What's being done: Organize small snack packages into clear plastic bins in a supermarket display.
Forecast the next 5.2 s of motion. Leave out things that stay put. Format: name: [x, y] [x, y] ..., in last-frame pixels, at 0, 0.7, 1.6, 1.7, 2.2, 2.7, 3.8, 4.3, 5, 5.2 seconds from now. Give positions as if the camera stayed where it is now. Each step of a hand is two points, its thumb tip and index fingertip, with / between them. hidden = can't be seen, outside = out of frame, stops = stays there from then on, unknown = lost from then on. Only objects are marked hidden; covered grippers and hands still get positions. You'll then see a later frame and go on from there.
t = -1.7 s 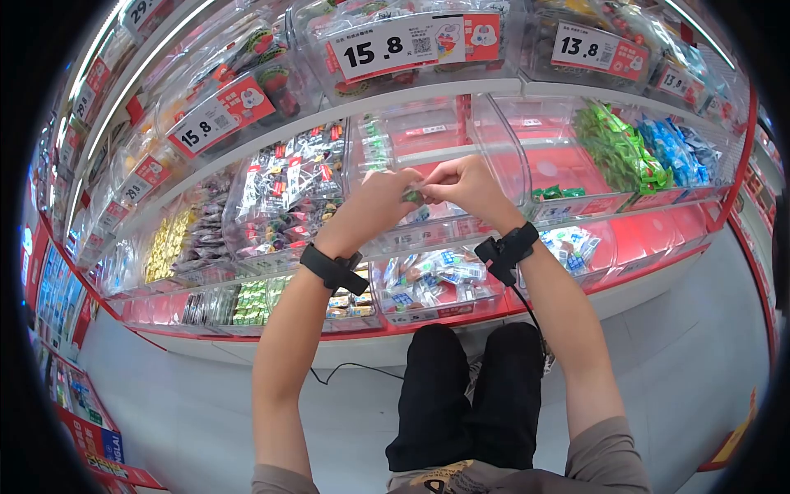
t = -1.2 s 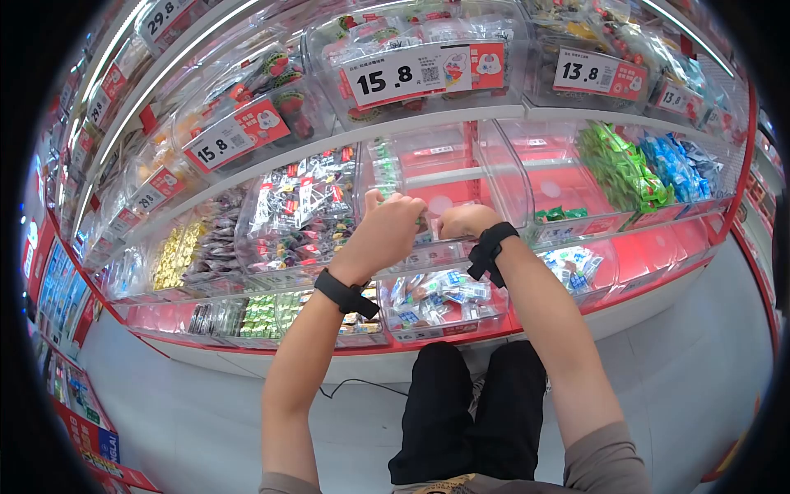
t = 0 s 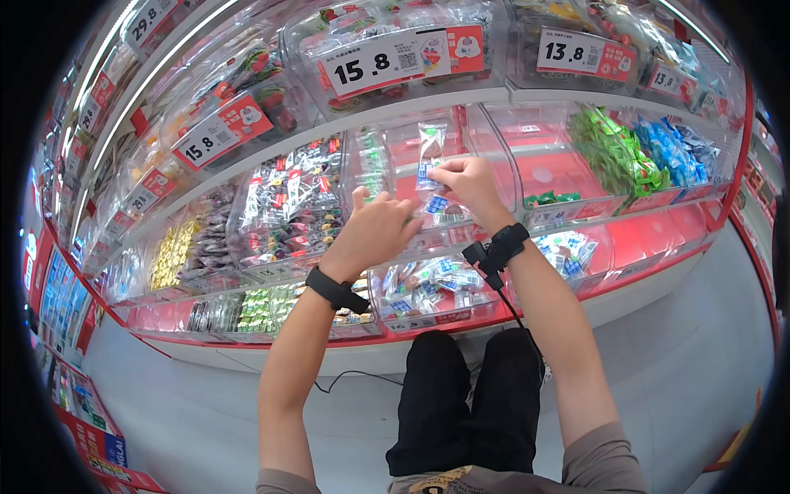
clear snack packet with blue and green label: [430, 156] [411, 218] hidden hidden hidden hidden hidden hidden hidden hidden
clear snack packet with blue and green label: hidden hidden [431, 221] [430, 221] [447, 162] [459, 154] [436, 159] [423, 185] [413, 207] hidden
left hand: [418, 224]/[409, 212] [403, 223]/[399, 213] [428, 220]/[406, 215] [426, 219]/[406, 213] [425, 218]/[403, 213] [424, 219]/[400, 213] [425, 216]/[411, 209] [420, 218]/[402, 213] [401, 196]/[401, 189] [408, 206]/[407, 197]
right hand: [436, 172]/[430, 175] [431, 216]/[419, 218] [443, 228]/[443, 204] [446, 227]/[447, 207] [438, 167]/[443, 164] [446, 151]/[453, 152] [450, 148]/[447, 146] [446, 177]/[445, 177] [431, 217]/[421, 218] [435, 213]/[421, 214]

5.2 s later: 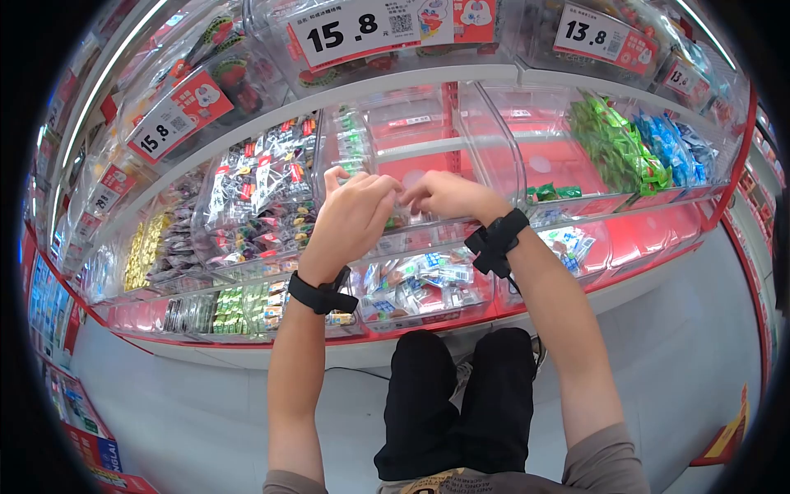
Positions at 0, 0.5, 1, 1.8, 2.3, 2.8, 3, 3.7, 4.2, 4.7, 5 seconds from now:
clear snack packet with blue and green label: hidden hidden [433, 152] [406, 202] hidden hidden hidden hidden hidden hidden hidden
clear snack packet with blue and green label: hidden hidden hidden hidden hidden hidden hidden [422, 171] [402, 155] [401, 165] [410, 174]
left hand: [394, 199]/[392, 189] [406, 205]/[398, 199] [416, 211]/[395, 202] stops
right hand: [424, 206]/[407, 206] [441, 213]/[439, 202] [443, 139]/[426, 140] [423, 201]/[411, 192] [427, 222]/[435, 208] [422, 218]/[442, 214] [417, 167]/[434, 185] [421, 138]/[431, 160] [430, 155]/[432, 143] [416, 177]/[416, 162] [411, 190]/[414, 181]

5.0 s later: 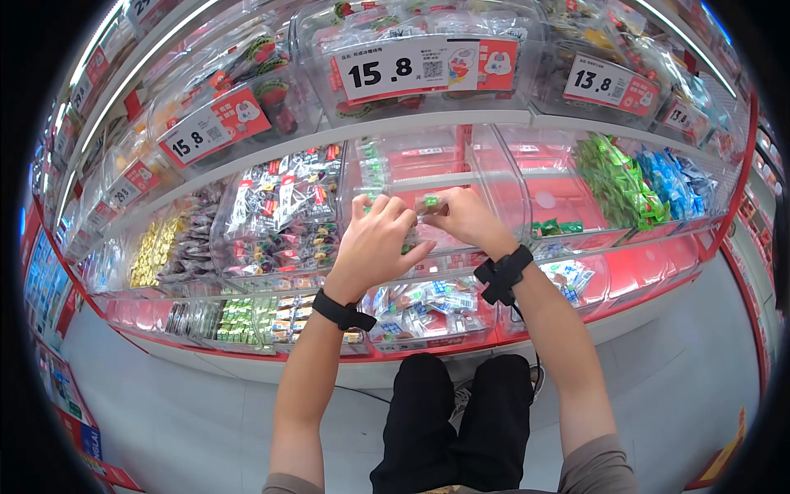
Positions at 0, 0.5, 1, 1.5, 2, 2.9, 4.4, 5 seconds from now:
right hand: [426, 220]/[429, 212] [423, 220]/[420, 217] [450, 218]/[441, 211] [431, 307]/[435, 294] [428, 295]/[437, 286] [446, 289]/[447, 286] [445, 294]/[450, 288] [439, 322]/[434, 285]

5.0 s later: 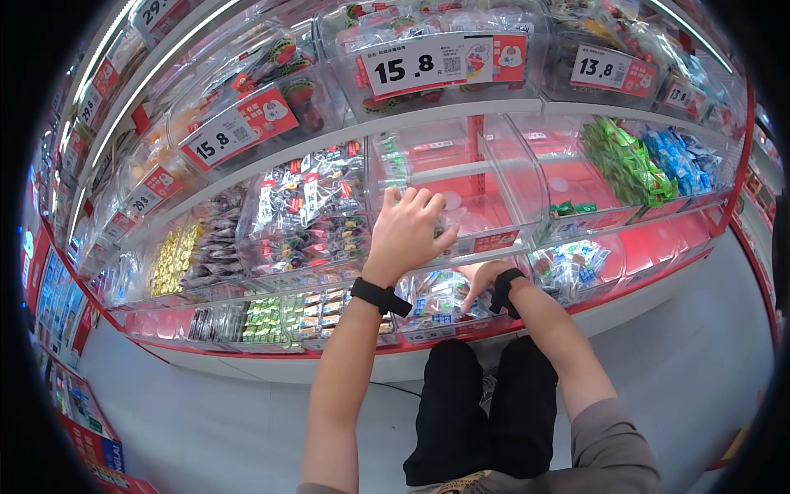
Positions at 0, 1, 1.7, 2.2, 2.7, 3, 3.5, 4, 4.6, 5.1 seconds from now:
handful of clear and blue snack packets: hidden [464, 281] [476, 289] [437, 162] [454, 183] [477, 201] stops
handful of clear and blue snack packets: hidden hidden hidden hidden hidden hidden [453, 280] [445, 284] [486, 288] [513, 272]
right hand: [465, 308]/[458, 273] [474, 306]/[471, 278] [497, 297]/[474, 270] [461, 175]/[446, 134] [469, 169]/[473, 155] [470, 209]/[464, 205] [417, 305]/[446, 289] [436, 307]/[433, 290] [483, 310]/[488, 286] [536, 301]/[529, 262]

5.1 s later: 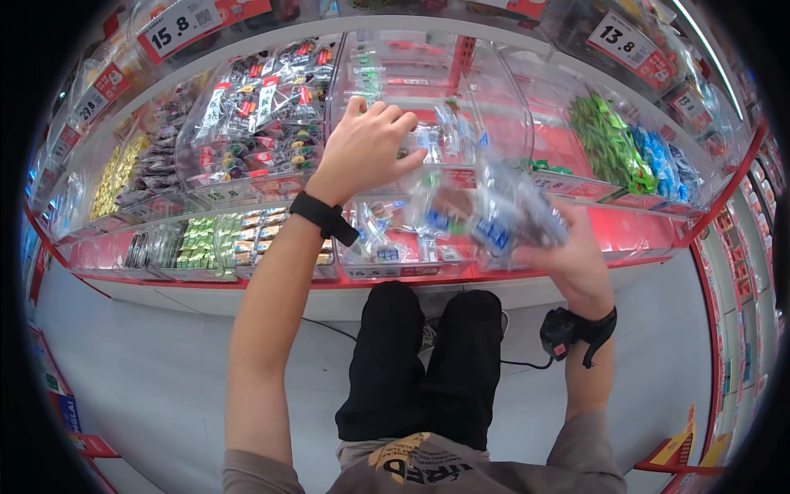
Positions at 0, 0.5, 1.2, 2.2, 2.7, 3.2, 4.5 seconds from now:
handful of clear and blue snack packets: [491, 210] [451, 124] [451, 131] hidden hidden hidden hidden
small bunch of clear and blue snack packets: hidden [383, 236] [368, 235] [423, 116] hidden hidden hidden
clear snack packet with blue and green label: hidden hidden hidden hidden hidden [399, 78] [400, 117]
left hand: [421, 150]/[406, 126] [420, 152]/[406, 126] [421, 150]/[408, 126] [418, 158]/[403, 132] [409, 125]/[403, 122] [392, 117]/[395, 121] [382, 120]/[394, 121]
right hand: [514, 249]/[510, 203] [464, 148]/[469, 145] [364, 256]/[372, 232] [434, 103]/[433, 99] [433, 81]/[431, 79] [403, 62]/[404, 65] [412, 141]/[396, 131]

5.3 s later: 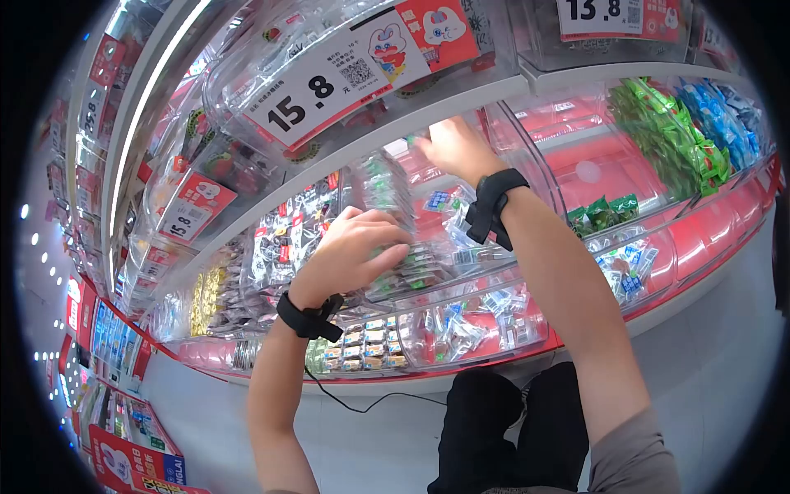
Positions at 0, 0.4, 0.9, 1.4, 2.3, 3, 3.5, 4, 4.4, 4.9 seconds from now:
clear snack packet with blue and green label: [405, 149] [414, 186] [415, 225] [415, 213] hidden hidden hidden hidden hidden hidden
clear snack packet with blue and green label: hidden hidden hidden hidden [439, 200] [420, 183] [415, 206] [411, 221] [408, 214] [402, 221]
left hand: [402, 255]/[406, 245] [393, 254]/[406, 246] [392, 247]/[403, 244] [386, 249]/[401, 242] [378, 242]/[393, 228] [382, 246]/[403, 233] [384, 245]/[402, 235] [383, 247]/[402, 235] [387, 237]/[401, 214] [386, 233]/[396, 215]
right hand: [420, 150]/[425, 139] [412, 178]/[422, 167] [417, 226]/[424, 222] [414, 203]/[417, 199] [461, 194]/[455, 184] [417, 144]/[416, 146] [405, 181]/[412, 180] [424, 220]/[420, 216] [427, 205]/[419, 210] [413, 203]/[403, 195]

